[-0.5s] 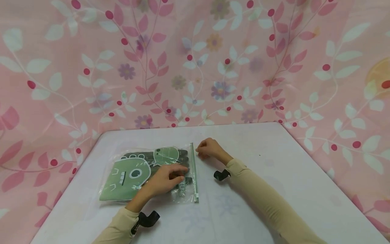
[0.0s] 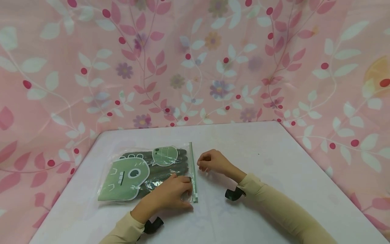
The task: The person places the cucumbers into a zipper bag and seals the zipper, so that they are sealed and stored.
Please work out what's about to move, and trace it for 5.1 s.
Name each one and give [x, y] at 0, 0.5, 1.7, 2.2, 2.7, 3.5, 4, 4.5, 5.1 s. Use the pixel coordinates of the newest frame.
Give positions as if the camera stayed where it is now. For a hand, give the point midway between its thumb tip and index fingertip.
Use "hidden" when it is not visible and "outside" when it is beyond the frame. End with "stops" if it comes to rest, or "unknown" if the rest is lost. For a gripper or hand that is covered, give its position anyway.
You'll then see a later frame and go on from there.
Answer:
right hand: [196, 165] [197, 178] [193, 195] [193, 193] [192, 188] [192, 177] [191, 168] [190, 162] [190, 155]

